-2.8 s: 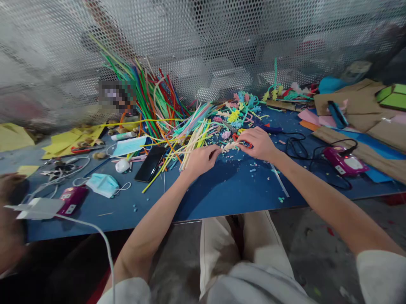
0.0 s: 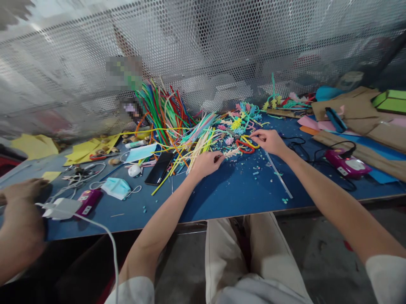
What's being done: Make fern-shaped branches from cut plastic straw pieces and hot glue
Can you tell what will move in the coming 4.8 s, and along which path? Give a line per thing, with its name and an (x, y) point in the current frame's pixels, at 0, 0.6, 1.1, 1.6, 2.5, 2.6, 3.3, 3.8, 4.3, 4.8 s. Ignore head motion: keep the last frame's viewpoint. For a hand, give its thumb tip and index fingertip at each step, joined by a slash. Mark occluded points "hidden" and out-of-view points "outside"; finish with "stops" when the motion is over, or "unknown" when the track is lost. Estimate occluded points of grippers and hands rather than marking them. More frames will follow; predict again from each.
cream fern-shaped straw branch: (233, 153) (233, 152) (218, 136) (224, 128) (218, 132) (218, 131) (222, 133) (222, 133) (223, 131) (219, 133)
red and yellow handled scissors: (245, 144) (245, 144) (245, 144) (244, 143) (256, 133) (255, 132) (248, 137) (249, 137) (252, 135) (247, 137)
left hand: (224, 157)/(222, 161) (223, 156)/(222, 158) (212, 144)/(211, 144) (215, 134)/(215, 135) (210, 137)/(211, 136) (211, 137)/(211, 136) (216, 139)/(217, 137) (217, 139)/(217, 137) (215, 139)/(215, 136) (214, 137)/(214, 137)
right hand: (251, 138)/(251, 140) (253, 136)/(252, 121) (255, 133)/(257, 121) (245, 145)/(245, 136) (247, 132)/(254, 133) (247, 137)/(256, 134) (246, 145)/(256, 140) (246, 143)/(256, 141) (245, 141)/(257, 141) (245, 143)/(251, 138)

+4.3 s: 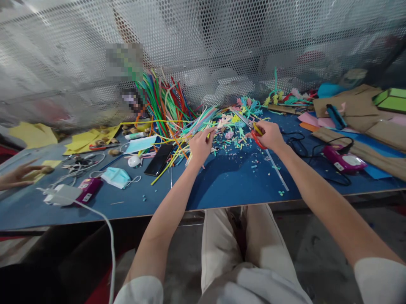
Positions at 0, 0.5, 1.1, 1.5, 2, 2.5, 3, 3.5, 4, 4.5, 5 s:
cream fern-shaped straw branch: (223, 123) (219, 125) (219, 125) (219, 124) (218, 121) (218, 122) (219, 124) (217, 122) (228, 129) (231, 134) (232, 135)
red and yellow handled scissors: (251, 127) (246, 130) (245, 131) (247, 128) (242, 132) (242, 132) (242, 134) (252, 127) (253, 123) (253, 125) (247, 127)
left hand: (215, 131)/(215, 129) (214, 130)/(214, 129) (214, 130)/(214, 129) (213, 130)/(214, 130) (208, 130)/(214, 129) (211, 130)/(215, 130) (211, 130)/(216, 128) (211, 130)/(214, 129) (218, 137)/(221, 135) (222, 140)/(224, 139) (226, 141)/(224, 135)
right hand: (245, 134)/(257, 135) (245, 137)/(250, 132) (244, 136)/(251, 136) (242, 135)/(252, 132) (236, 138)/(245, 133) (237, 138)/(246, 138) (238, 140)/(250, 141) (243, 131)/(254, 134) (243, 126)/(248, 129) (240, 127)/(247, 130) (237, 135)/(243, 134)

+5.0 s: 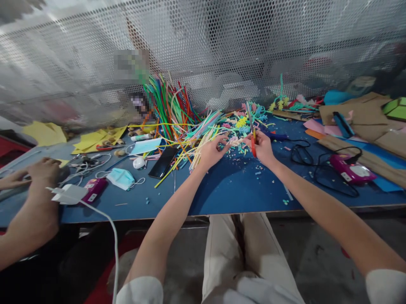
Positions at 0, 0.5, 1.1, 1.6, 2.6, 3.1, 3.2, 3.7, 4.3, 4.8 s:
cream fern-shaped straw branch: (237, 141) (237, 143) (237, 140) (236, 141) (232, 132) (231, 134) (233, 137) (237, 143) stops
red and yellow handled scissors: (252, 133) (252, 134) (256, 132) (252, 134) (244, 128) stops
left hand: (230, 146)/(229, 141) (231, 147)/(229, 146) (229, 146)/(229, 145) (227, 145)/(227, 144) (222, 139)/(223, 138) (221, 139)/(222, 140) (223, 141)/(224, 141) (227, 146)/(228, 146) stops
right hand: (242, 141)/(248, 140) (242, 141)/(249, 139) (245, 138)/(252, 137) (242, 140)/(249, 138) (239, 132)/(245, 122) (247, 133)/(243, 133) (246, 137)/(242, 136) (246, 142)/(244, 143) (245, 143)/(245, 146) (245, 147)/(245, 149)

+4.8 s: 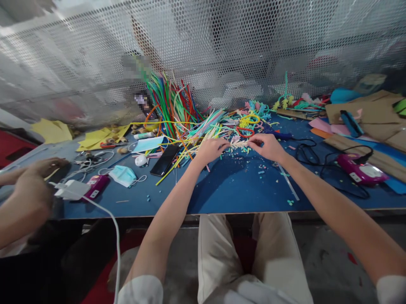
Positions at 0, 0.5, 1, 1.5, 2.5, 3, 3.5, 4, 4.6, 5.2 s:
cream fern-shaped straw branch: (239, 144) (242, 165) (241, 164) (241, 164) (241, 164) (241, 164) (241, 164) (241, 164) (239, 154) (237, 143)
cream plastic straw: hidden hidden hidden (231, 137) (245, 111) (235, 132) (236, 135) (241, 120) (243, 115) (244, 116)
left hand: (228, 146)/(230, 147) (230, 170)/(227, 171) (213, 143)/(215, 140) (220, 140)/(221, 142) (203, 137)/(205, 137) (217, 135)/(218, 137) (221, 140)/(223, 138) unknown
right hand: (248, 144)/(248, 147) (250, 160)/(256, 163) (263, 131)/(270, 140) (245, 141)/(245, 142) (262, 125)/(265, 131) (248, 136)/(247, 122) (249, 136)/(248, 138) (260, 126)/(258, 130) stops

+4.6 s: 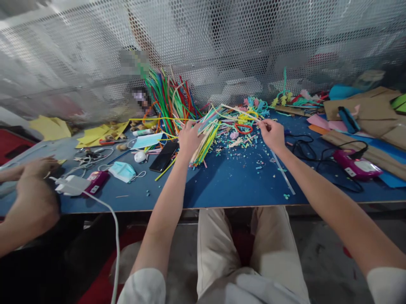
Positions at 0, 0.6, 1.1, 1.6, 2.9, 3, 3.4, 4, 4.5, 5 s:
cream fern-shaped straw branch: (237, 150) (235, 139) (241, 162) stops
red and yellow handled scissors: (245, 122) (245, 122) (245, 122) (245, 122) (249, 118) (252, 113) (238, 105) (255, 117) (252, 135) (247, 140)
cream plastic straw: (241, 111) (242, 112) (236, 120) (240, 135) (225, 132) (224, 132) (221, 130) (217, 128) (222, 124) (226, 124)
left hand: (204, 133)/(204, 128) (224, 149)/(222, 151) (231, 145)/(228, 146) (237, 139)/(236, 139) (227, 136)/(226, 136) (226, 137)/(225, 137) (222, 143)/(222, 145) (217, 131)/(215, 134) (222, 127)/(222, 126) (225, 128)/(225, 128)
right hand: (260, 122)/(256, 126) (259, 120)/(257, 126) (253, 126)/(251, 130) (246, 135)/(245, 137) (244, 123)/(251, 101) (246, 116)/(260, 93) (231, 109)/(245, 94) (245, 125)/(261, 125) (240, 140)/(254, 136) (238, 149)/(251, 142)

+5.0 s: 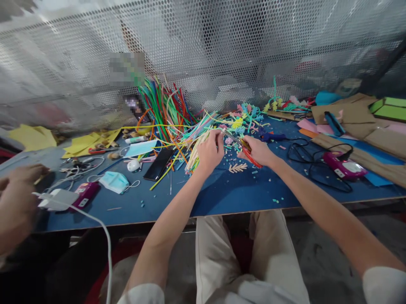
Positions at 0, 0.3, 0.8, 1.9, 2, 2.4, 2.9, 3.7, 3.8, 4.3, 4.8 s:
red and yellow handled scissors: (242, 146) (241, 147) (244, 145) (241, 144) (241, 144) (241, 145) (241, 145) (242, 146) (242, 145) (243, 145) (260, 130)
left hand: (221, 135)/(220, 135) (225, 138)/(224, 138) (226, 137)/(220, 128) (228, 137)/(227, 133) (229, 137)/(227, 132) (226, 135)/(220, 125) (221, 132)/(223, 138) (226, 135)/(227, 140) (227, 135)/(228, 140) (227, 135)/(229, 140) (221, 141)/(222, 142)
right hand: (234, 155)/(246, 148) (233, 155)/(248, 150) (237, 150)/(252, 147) (235, 149)/(247, 147) (235, 150)/(247, 148) (234, 151)/(250, 150) (233, 152)/(249, 150) (243, 150)/(249, 149) (244, 150)/(249, 148) (243, 149)/(251, 149) (251, 133)/(260, 140)

